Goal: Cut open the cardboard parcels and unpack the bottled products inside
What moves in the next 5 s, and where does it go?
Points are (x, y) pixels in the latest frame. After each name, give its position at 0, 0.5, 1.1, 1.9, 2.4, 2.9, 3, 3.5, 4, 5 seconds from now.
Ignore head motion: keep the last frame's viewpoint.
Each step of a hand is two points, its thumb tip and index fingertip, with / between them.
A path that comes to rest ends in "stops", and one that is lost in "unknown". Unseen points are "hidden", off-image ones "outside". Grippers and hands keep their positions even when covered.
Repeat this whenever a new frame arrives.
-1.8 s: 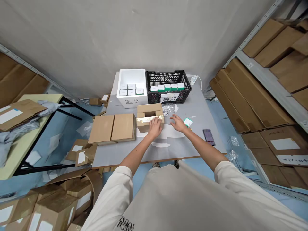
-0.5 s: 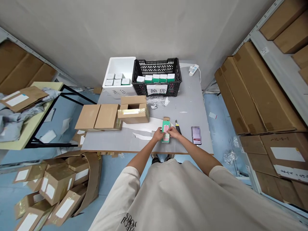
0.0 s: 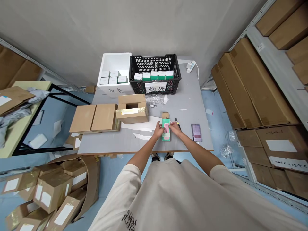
small green and white product box: (166, 129) (165, 120) (165, 123) (165, 123) (163, 124) (162, 125) (162, 124) (166, 126) (165, 125) (154, 124)
left hand: (164, 128)/(160, 120) (163, 124)/(159, 115) (163, 123)/(160, 116) (165, 127)/(162, 113) (164, 128)/(162, 113) (164, 129)/(162, 113) (164, 129)/(162, 113) (165, 129)/(164, 113) (164, 128)/(160, 112) (156, 128)/(153, 114)
right hand: (168, 126)/(171, 124) (166, 122)/(168, 117) (168, 118)/(168, 114) (173, 120)/(171, 116) (166, 125)/(168, 122) (165, 125)/(167, 119) (166, 125)/(168, 119) (168, 126)/(171, 121) (168, 121)/(167, 113) (171, 119)/(173, 116)

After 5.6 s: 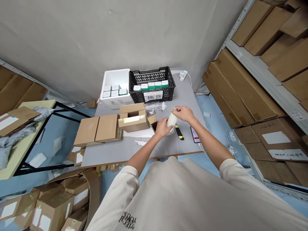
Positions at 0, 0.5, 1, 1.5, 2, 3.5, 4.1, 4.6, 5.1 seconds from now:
cream bottle with silver cap: (172, 120) (168, 114) (168, 112) (167, 113) (167, 112) (168, 114) (167, 113) (171, 115) (172, 125)
left hand: (173, 126)/(170, 119) (170, 117)/(168, 114) (168, 115)/(166, 112) (168, 115)/(165, 110) (168, 115)/(164, 110) (165, 111)/(166, 111) (171, 117)/(166, 110) (173, 121)/(171, 111) (171, 130)/(175, 120)
right hand: (173, 111)/(175, 113) (171, 116)/(167, 112) (169, 117)/(169, 113) (170, 117)/(173, 113) (170, 115)/(172, 112) (173, 112)/(170, 110) (170, 118)/(171, 110) (174, 117)/(172, 103) (174, 125)/(170, 113)

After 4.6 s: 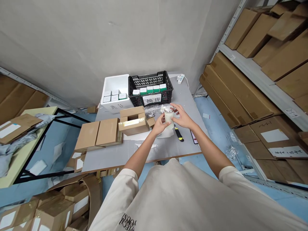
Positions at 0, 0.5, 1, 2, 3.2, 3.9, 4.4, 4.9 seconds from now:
small green and white product box: (152, 124) (152, 124) (155, 130) (152, 131) (155, 129) (156, 129) (155, 130) (159, 130)
cream bottle with silver cap: (169, 117) (170, 125) (167, 117) (154, 127) hidden hidden hidden hidden
left hand: (172, 122)/(169, 113) (170, 131)/(173, 121) (153, 123)/(152, 120) (156, 133)/(152, 125) (153, 127)/(153, 124) (154, 131)/(154, 127) (153, 134)/(154, 127) (156, 132)/(158, 127)
right hand: (172, 118)/(170, 105) (172, 125)/(168, 114) (166, 117)/(167, 104) (155, 131)/(152, 122) (160, 128)/(160, 124) (160, 131)/(157, 127) (159, 133)/(157, 129) (162, 132)/(161, 128)

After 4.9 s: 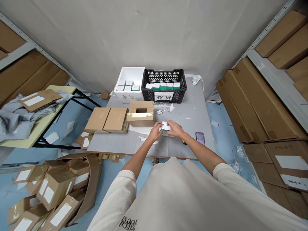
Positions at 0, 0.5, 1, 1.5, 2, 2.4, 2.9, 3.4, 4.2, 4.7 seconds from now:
open cardboard box with taped flap: (141, 114) (141, 114) (141, 114) (141, 114) (141, 114) (141, 114) (141, 113) (144, 115) (129, 108) (68, 120)
small green and white product box: (165, 128) (165, 113) (140, 88) (131, 75) (136, 84) stops
left hand: (162, 130)/(164, 125) (161, 117)/(161, 110) (132, 102)/(131, 92) (121, 102)/(124, 97) (121, 100)/(124, 97) (123, 101)/(126, 99) (128, 113)/(127, 105) (131, 118)/(130, 113) (109, 117)/(104, 109) (40, 134)/(30, 129)
right hand: (167, 131)/(167, 127) (166, 117)/(167, 111) (140, 94)/(138, 86) (129, 79)/(129, 72) (133, 85)/(134, 82) (132, 87)/(135, 85) (144, 99)/(144, 97) (149, 118)/(151, 116) (136, 113)/(139, 106) (72, 120)/(77, 112)

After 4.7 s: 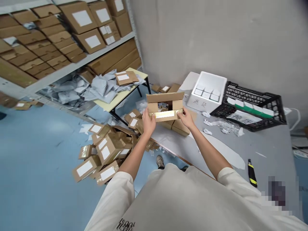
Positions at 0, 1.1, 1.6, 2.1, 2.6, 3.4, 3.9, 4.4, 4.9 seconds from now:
open cardboard box with taped flap: (165, 108) (156, 103) (156, 103) (156, 103) (156, 103) hidden hidden hidden hidden
sealed cardboard parcel: (183, 124) (185, 121) (187, 123) (190, 124) (194, 132) (219, 151) (219, 150) (220, 146) (220, 146)
left hand: (154, 114)/(148, 107) (169, 123)/(171, 118) (187, 138)/(188, 129) (190, 135)/(191, 130) (191, 136)/(191, 129) (219, 148)/(218, 140) (225, 142)/(217, 134) (220, 140)/(214, 140) (218, 141)/(214, 135)
right hand: (178, 112)/(179, 105) (183, 121)/(183, 118) (194, 132)/(193, 126) (202, 127)/(202, 122) (209, 135)/(210, 134) (246, 159)/(245, 155) (250, 153)/(249, 149) (247, 154)/(246, 155) (245, 154)/(247, 151)

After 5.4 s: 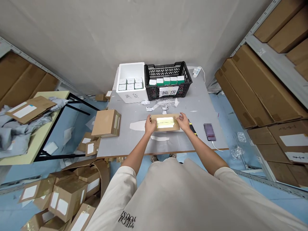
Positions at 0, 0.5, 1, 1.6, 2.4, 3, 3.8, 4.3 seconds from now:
sealed cardboard parcel: (166, 123) (165, 125) (165, 125) (167, 122) (166, 123) (151, 122) (166, 121) (153, 120)
left hand: (155, 121)/(150, 115) (155, 128)/(151, 126) (157, 129)/(151, 120) (155, 123)/(152, 122) (157, 125)/(157, 120) (146, 125)/(147, 121) (158, 125)/(161, 121) (159, 124)/(159, 120)
right hand: (178, 119)/(180, 113) (177, 127)/(179, 125) (176, 127)/(177, 119) (177, 122)/(180, 123) (178, 122)/(178, 121) (160, 124)/(162, 119) (175, 123)/(177, 120) (164, 122)/(162, 120)

